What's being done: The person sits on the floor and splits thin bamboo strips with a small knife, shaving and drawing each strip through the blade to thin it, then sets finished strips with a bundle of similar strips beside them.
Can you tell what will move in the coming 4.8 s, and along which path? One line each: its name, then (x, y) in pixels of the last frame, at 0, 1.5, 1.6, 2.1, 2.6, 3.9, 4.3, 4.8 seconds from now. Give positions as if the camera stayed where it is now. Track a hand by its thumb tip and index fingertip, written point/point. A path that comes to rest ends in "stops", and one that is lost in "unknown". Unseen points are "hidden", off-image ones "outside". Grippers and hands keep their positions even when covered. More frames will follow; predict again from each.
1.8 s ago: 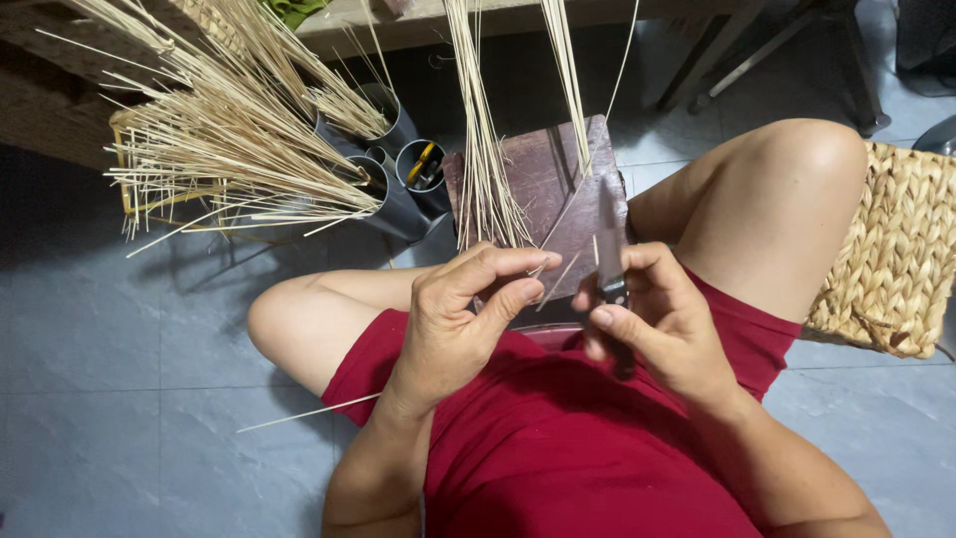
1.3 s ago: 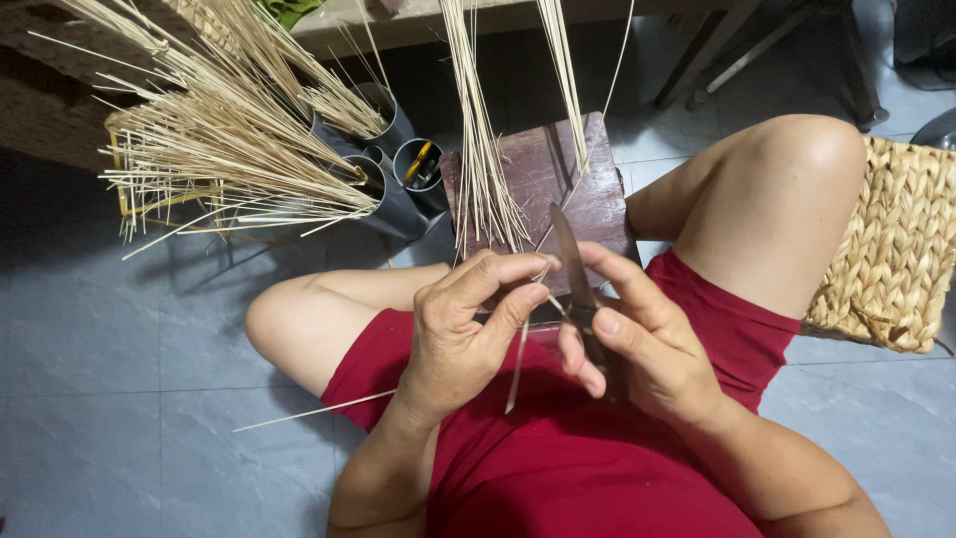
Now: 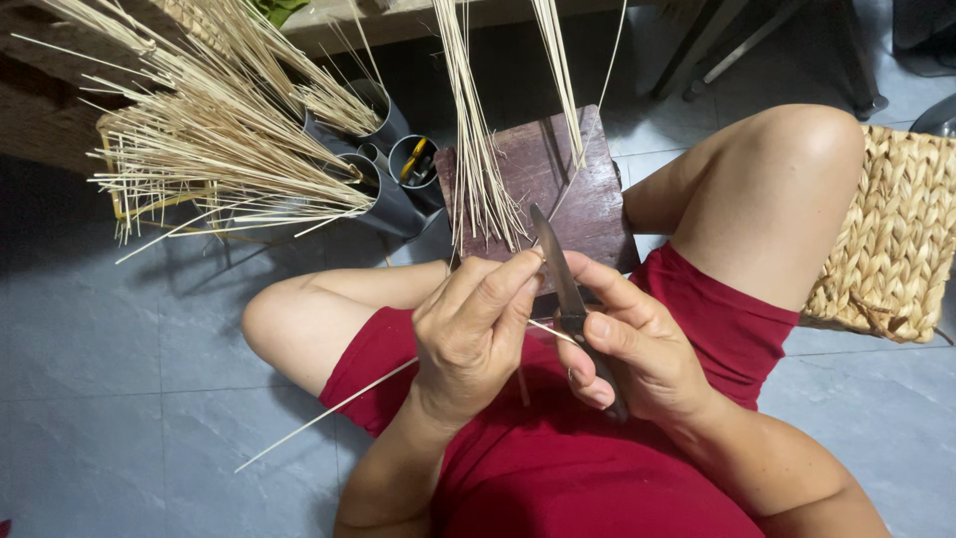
small dark-handled knife: (572, 311) (560, 290) (559, 288) (558, 289) (560, 278) (548, 280) (553, 262) (506, 303)
thin bamboo strip: (478, 332) (479, 325) (479, 323) (480, 314) (481, 318) (484, 324) (534, 268) (459, 284)
left hand: (533, 277)/(533, 251) (519, 266)/(526, 235) (520, 264)/(524, 235) (521, 258)/(525, 238) (533, 266)/(530, 246) (537, 245)/(528, 217) (554, 207)/(543, 207) (552, 82)/(543, 85)
right hand: (598, 319)/(557, 258) (575, 294)/(546, 236) (574, 292)/(545, 235) (572, 297)/(544, 243) (579, 282)/(554, 242) (563, 272)/(542, 247) (566, 254)/(549, 230) (485, 292)/(462, 277)

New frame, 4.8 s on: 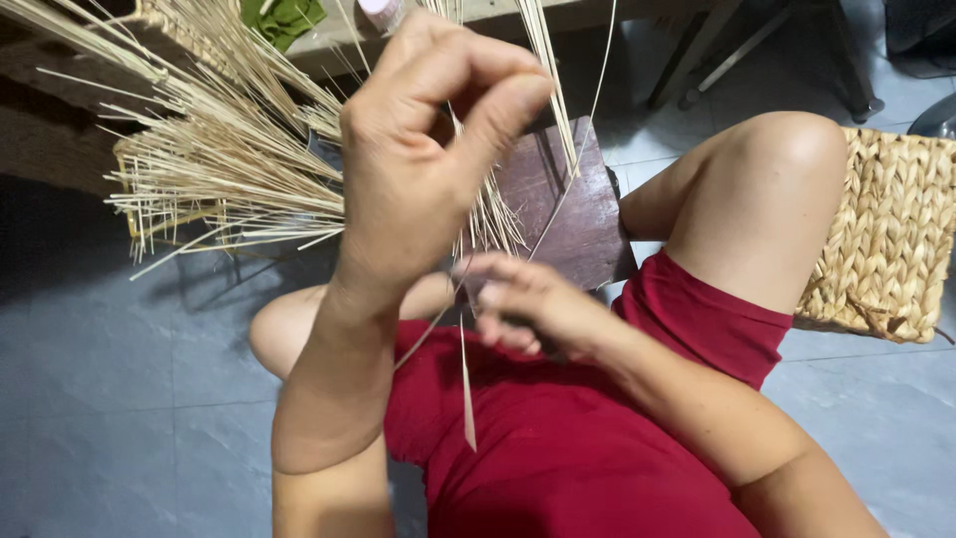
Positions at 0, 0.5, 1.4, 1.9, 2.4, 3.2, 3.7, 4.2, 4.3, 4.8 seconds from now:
small dark-handled knife: (505, 311) (569, 237) (555, 264) (584, 246) (632, 241) (566, 297) (567, 314) (564, 318) stops
thin bamboo strip: (456, 291) (536, 248) (268, 334) (317, 330) (404, 362) (468, 342) (542, 307) (547, 314) stops
left hand: (533, 96)/(525, 100) (528, 125)/(520, 83) (202, 355)/(182, 355) (284, 341)/(275, 331) (462, 337)/(466, 315) (515, 287)/(517, 276) (525, 286)/(518, 267) (531, 287)/(522, 272) (531, 287)/(521, 271) (526, 287)/(515, 273)
right hand: (484, 300)/(462, 286) (540, 236)/(529, 246) (527, 278)/(510, 241) (549, 248)/(537, 232) (589, 236)/(586, 226) (583, 302)/(547, 249) (586, 307)/(549, 258) (585, 313)/(549, 264) stops

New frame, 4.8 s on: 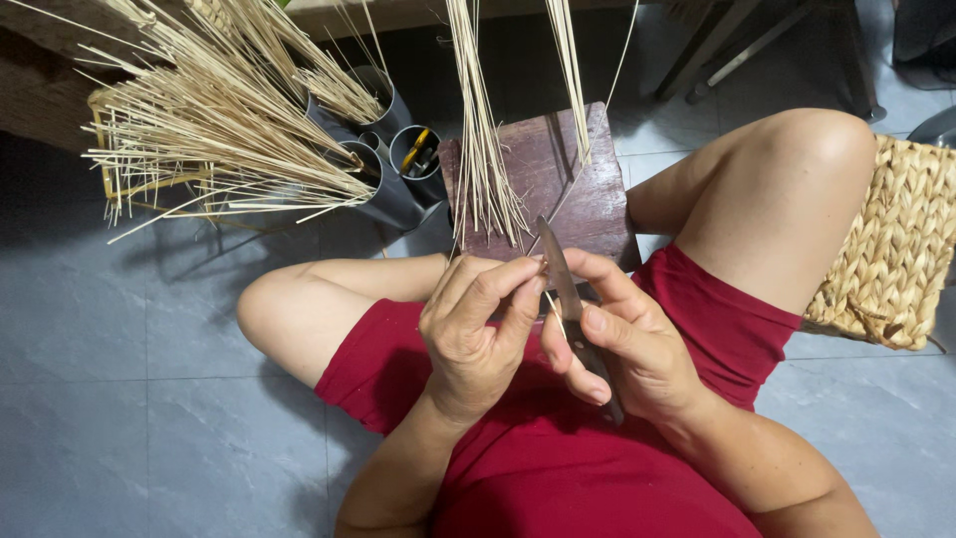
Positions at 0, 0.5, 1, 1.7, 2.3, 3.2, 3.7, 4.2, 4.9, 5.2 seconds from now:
small dark-handled knife: (571, 314) (568, 316) (567, 319) (557, 311) (562, 315) (561, 283) (533, 282) (530, 291) (553, 286) (529, 325)
thin bamboo strip: (553, 308) (550, 309) (551, 309) (542, 302) (530, 300) (543, 238) (538, 242) (536, 202) (544, 163) (454, 103)
left hand: (538, 276)/(529, 261) (535, 277)/(532, 264) (537, 278)/(535, 265) (530, 279)/(525, 268) (562, 231)/(554, 226) (558, 208)/(550, 208) (541, 138)/(531, 101) (556, 150)/(546, 151) (536, 203)/(536, 205) (466, 93)/(475, 98)
right hand: (595, 312)/(557, 258) (591, 315)/(556, 266) (590, 314)/(556, 273) (578, 300)/(549, 260) (554, 288)/(531, 267) (554, 243)/(538, 233) (528, 261)/(528, 269) (522, 260)/(520, 271) (527, 250)/(529, 257) (501, 290)/(503, 299)

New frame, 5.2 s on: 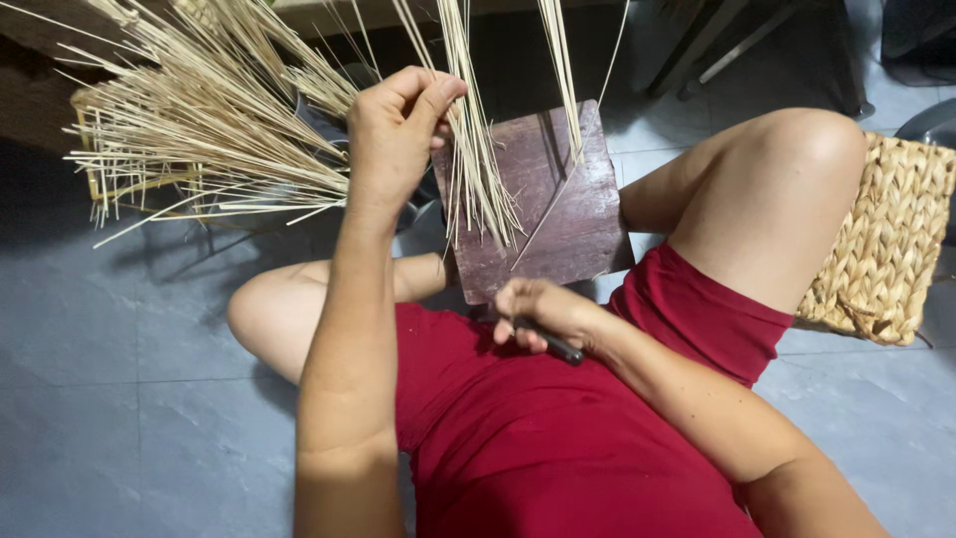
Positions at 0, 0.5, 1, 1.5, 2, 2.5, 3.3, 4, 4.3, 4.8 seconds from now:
small dark-handled knife: (523, 324) (541, 273) (542, 277) (573, 246) (642, 156) (765, 136) (680, 173) (620, 185) (593, 210) (608, 147)
thin bamboo strip: (445, 102) (467, 106) (466, 120) (494, 179) (590, 185) (564, 233) (459, 149) (489, 214) (528, 269) (377, 253)
left hand: (457, 92)/(467, 97) (490, 94)/(489, 90) (482, 125)/(475, 105) (496, 203)/(505, 192) (508, 293)/(523, 287) (383, 370)/(396, 367) (468, 132)/(453, 105) (491, 213)/(501, 208) (521, 244)/(538, 231) (351, 241)/(358, 225)
right hand: (495, 290)/(497, 298) (527, 236)/(515, 239) (532, 243)/(523, 244) (552, 243)/(543, 222) (612, 142)/(605, 143) (762, 95)/(753, 92) (655, 147)/(653, 122) (588, 173)/(575, 157) (557, 178)/(544, 160) (576, 104)/(577, 117)

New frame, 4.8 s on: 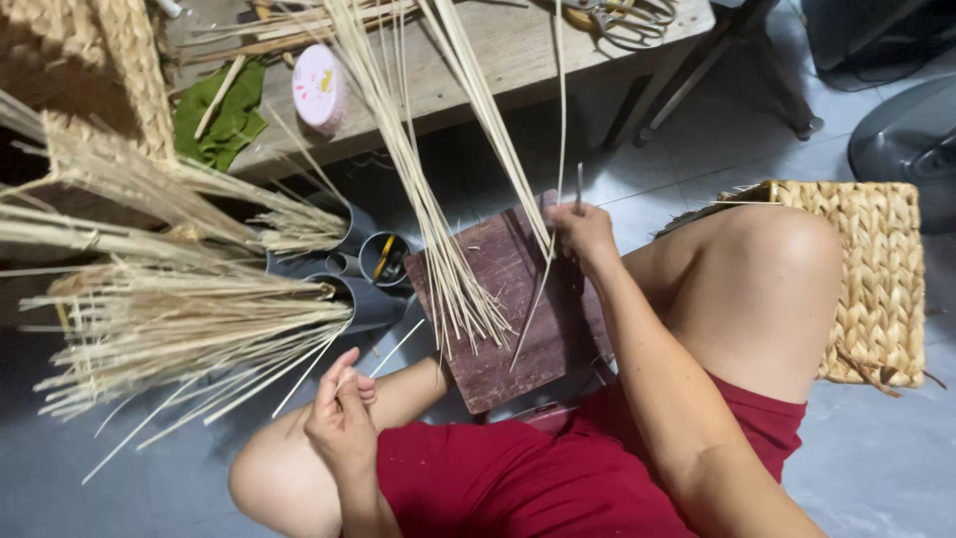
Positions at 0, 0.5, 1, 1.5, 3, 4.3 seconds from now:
small dark-handled knife: (578, 224) (592, 239) (581, 248) (739, 218) (601, 342) (606, 388)
wide flat bamboo strip: (562, 157) (571, 194) (570, 217) (514, 327) (417, 320) outside
left hand: (346, 367)/(349, 347) (396, 344)/(344, 311) (471, 401)/(491, 392) (287, 476)/(307, 469) (484, 333)/(469, 327) (517, 413)/(512, 398)
right hand: (538, 191)/(542, 201) (553, 208)/(560, 224) (546, 228)/(553, 239) (709, 184)/(693, 190) (561, 352)/(550, 351) (617, 378)/(560, 331)

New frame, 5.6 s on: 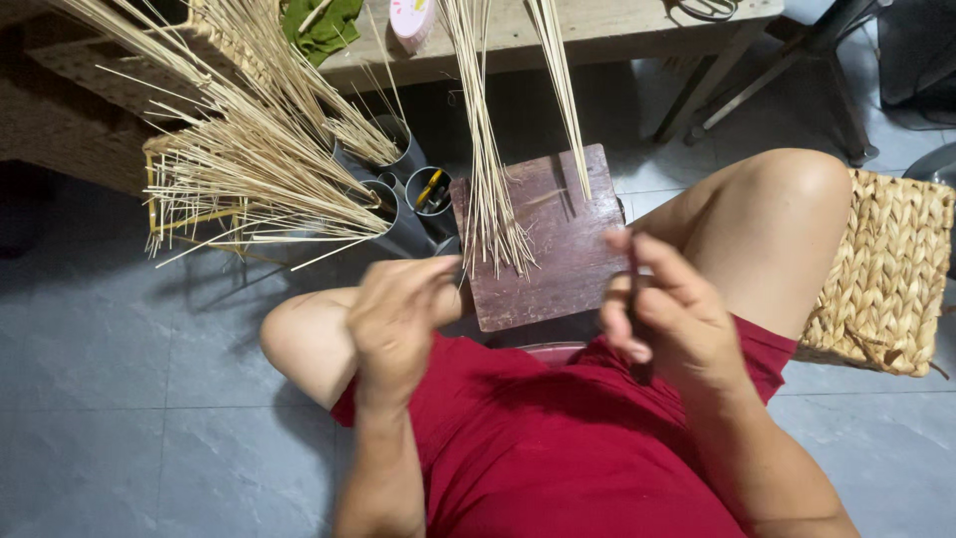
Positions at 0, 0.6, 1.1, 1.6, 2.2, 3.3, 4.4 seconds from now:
small dark-handled knife: (636, 302) (546, 317) (638, 259) (575, 283) hidden (627, 359) (627, 369)
wide flat bamboo strip: (391, 291) (215, 465) (365, 291) (408, 290) (421, 305) (454, 289) (452, 290)
left hand: (439, 280)/(443, 265) outside/(34, 526) (227, 326)/(219, 331) (382, 296)/(382, 285) (547, 285)/(561, 269) (573, 309)/(578, 294) (569, 317)/(575, 300)
right hand: (644, 298)/(611, 247) (519, 328)/(490, 276) (610, 234)/(598, 226) (541, 271)/(526, 261) (512, 331)/(505, 314) (645, 346)/(599, 309) (647, 352)/(598, 321)

